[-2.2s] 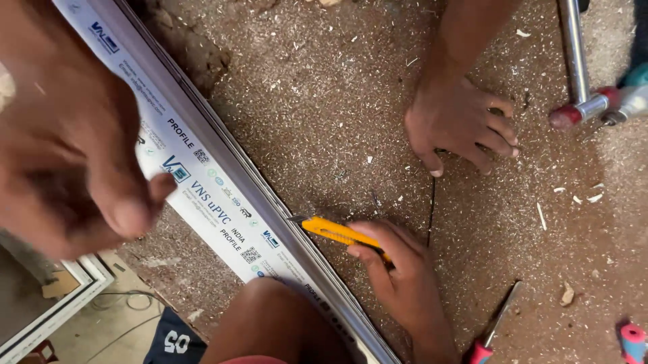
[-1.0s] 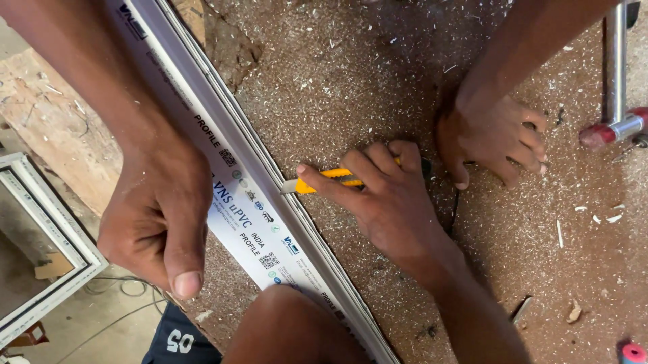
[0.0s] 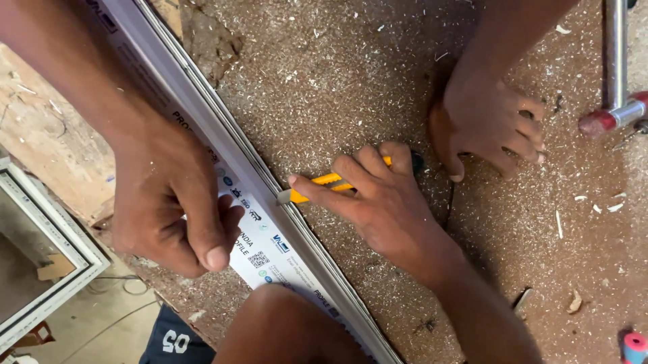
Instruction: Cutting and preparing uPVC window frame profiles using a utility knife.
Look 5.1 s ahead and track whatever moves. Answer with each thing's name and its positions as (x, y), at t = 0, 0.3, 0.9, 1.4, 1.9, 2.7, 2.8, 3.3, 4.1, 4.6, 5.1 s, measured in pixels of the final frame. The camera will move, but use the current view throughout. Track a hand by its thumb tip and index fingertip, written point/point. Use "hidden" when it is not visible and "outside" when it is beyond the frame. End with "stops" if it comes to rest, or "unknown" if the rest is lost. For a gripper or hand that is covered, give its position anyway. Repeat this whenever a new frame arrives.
yellow utility knife: (335, 182) (336, 184) (328, 167) (333, 173) (342, 184) (364, 218) (371, 225) (357, 225) (316, 173) (292, 166) (273, 137)
left hand: (225, 233)/(183, 198) (235, 225)/(194, 198) (249, 219)/(210, 200) (253, 218)/(214, 200) (253, 221)/(213, 203) (255, 228)/(215, 212) (254, 226)/(214, 209) (255, 225)/(215, 211) (242, 194)/(219, 182) (235, 184)/(229, 174) (241, 190)/(251, 183)
right hand: (341, 192)/(292, 185) (342, 193)/(297, 187) (338, 178)/(291, 165) (344, 177)/(305, 158) (353, 185)/(322, 159) (377, 212)/(362, 182) (383, 219)/(370, 188) (361, 238)/(352, 202) (329, 207)/(320, 159) (301, 202)/(282, 150) (285, 176)/(260, 120)

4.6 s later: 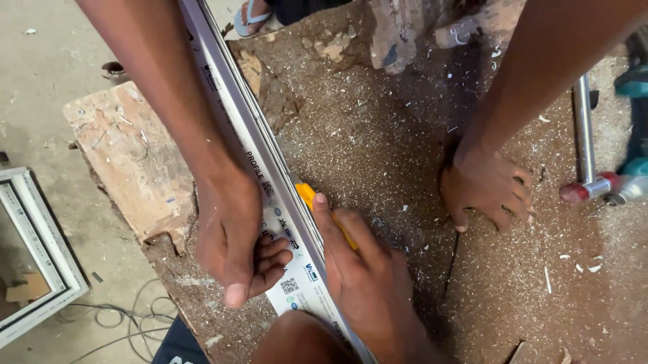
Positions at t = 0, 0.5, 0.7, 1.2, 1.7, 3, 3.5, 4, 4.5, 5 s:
yellow utility knife: (324, 212) (313, 188) (313, 185) (312, 176) (312, 181) (331, 226) (338, 245) (344, 258) (364, 308) (340, 257)
left hand: (264, 222)/(265, 213) (264, 227)/(279, 222) (260, 245)/(282, 244) (250, 258)/(287, 264) (237, 257)/(286, 266) unknown
right hand: (327, 243)/(319, 199) (317, 221)/(305, 174) (318, 216)/(306, 172) (328, 220)/(305, 161) (329, 226)/(304, 166) (344, 268)/(324, 211) (352, 281)/(337, 228) (358, 287)/(345, 238) (385, 324)/(376, 281) (347, 297)/(337, 255)

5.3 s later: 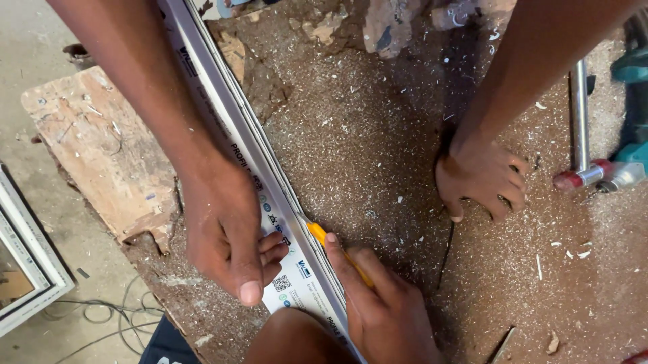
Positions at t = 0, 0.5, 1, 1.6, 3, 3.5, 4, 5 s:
yellow utility knife: (339, 253) (364, 261) (351, 230) (335, 205) (337, 247) (337, 263) (353, 293) (339, 265)
right hand: (341, 283)/(332, 244) (366, 279)/(357, 241) (323, 245)/(334, 246) (325, 217)/(332, 223) (354, 259)/(352, 239) (350, 275)/(350, 256) (369, 306)/(369, 288) (361, 274)/(363, 258)

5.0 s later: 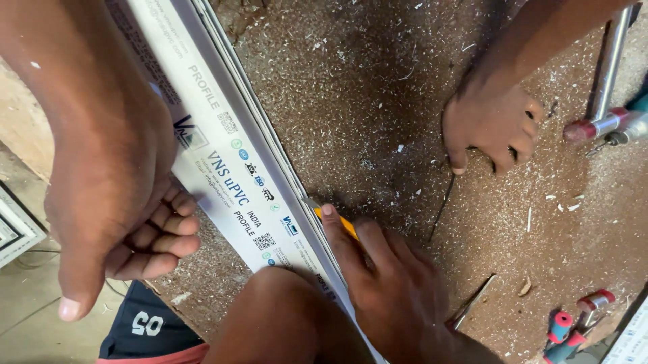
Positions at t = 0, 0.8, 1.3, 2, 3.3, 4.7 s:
yellow utility knife: (342, 223) (340, 222) (339, 226) (345, 242) (366, 278) (364, 265)
left hand: (154, 310)/(230, 279) (168, 316)/(240, 279) (183, 333)/(257, 291) (200, 320)/(261, 282) (232, 277)/(276, 262) (217, 226)/(242, 231)
right hand: (368, 233)/(370, 216) (360, 232)/(366, 216) (358, 233)/(364, 217) (360, 251)/(368, 236) (377, 279)/(385, 268) (377, 269)/(389, 261)

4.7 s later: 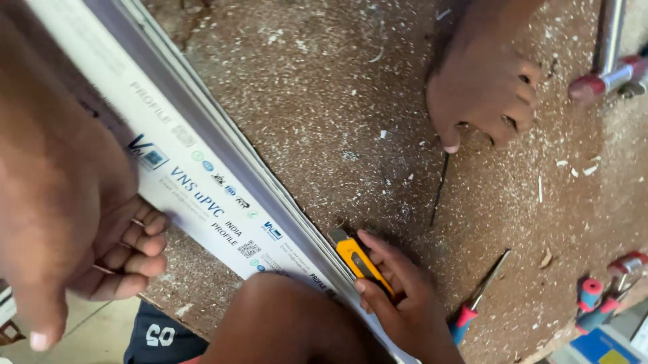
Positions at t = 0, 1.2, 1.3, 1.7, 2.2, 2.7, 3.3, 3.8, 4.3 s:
yellow utility knife: (360, 263) (367, 271) (367, 280) (358, 264) (381, 266) (395, 281) (303, 144) outside (239, 61)
long white uPVC profile: (238, 212) (238, 212) (238, 212) (238, 212) (238, 212) (238, 212) (238, 212) (238, 212) (191, 131)
left hand: (193, 250)/(221, 251) outside outside outside outside unknown
right hand: (374, 266)/(386, 257) (357, 270)/(367, 262) (362, 277)/(373, 270) (358, 268)/(371, 260) (378, 271)/(392, 266) (392, 285)/(406, 282) (276, 134)/(295, 124) outside (238, 102)/(248, 37)

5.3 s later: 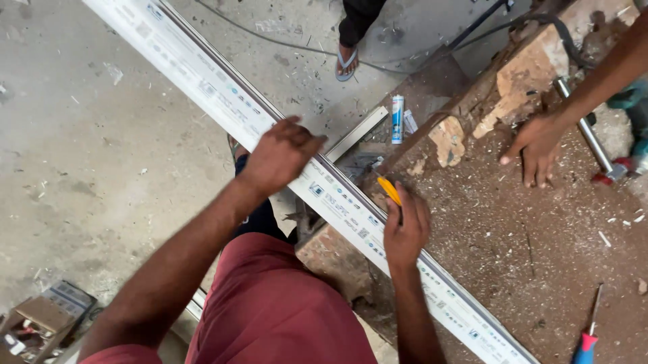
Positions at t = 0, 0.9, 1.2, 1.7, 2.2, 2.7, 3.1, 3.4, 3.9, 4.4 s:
yellow utility knife: (390, 191) (410, 184) (411, 183) (323, 112) (228, 25) outside outside outside outside (243, 13)
long white uPVC profile: (356, 217) (339, 204) (343, 196) (307, 156) stops
left hand: (305, 150)/(319, 138) outside outside outside outside outside outside outside outside outside
right hand: (391, 196)/(399, 182) (409, 188)/(420, 178) (409, 183)/(419, 174) (328, 121)/(333, 100) (242, 35)/(228, 9) outside outside/(191, 1) outside/(191, 2) (211, 10)/(202, 15) (227, 27)/(218, 31)

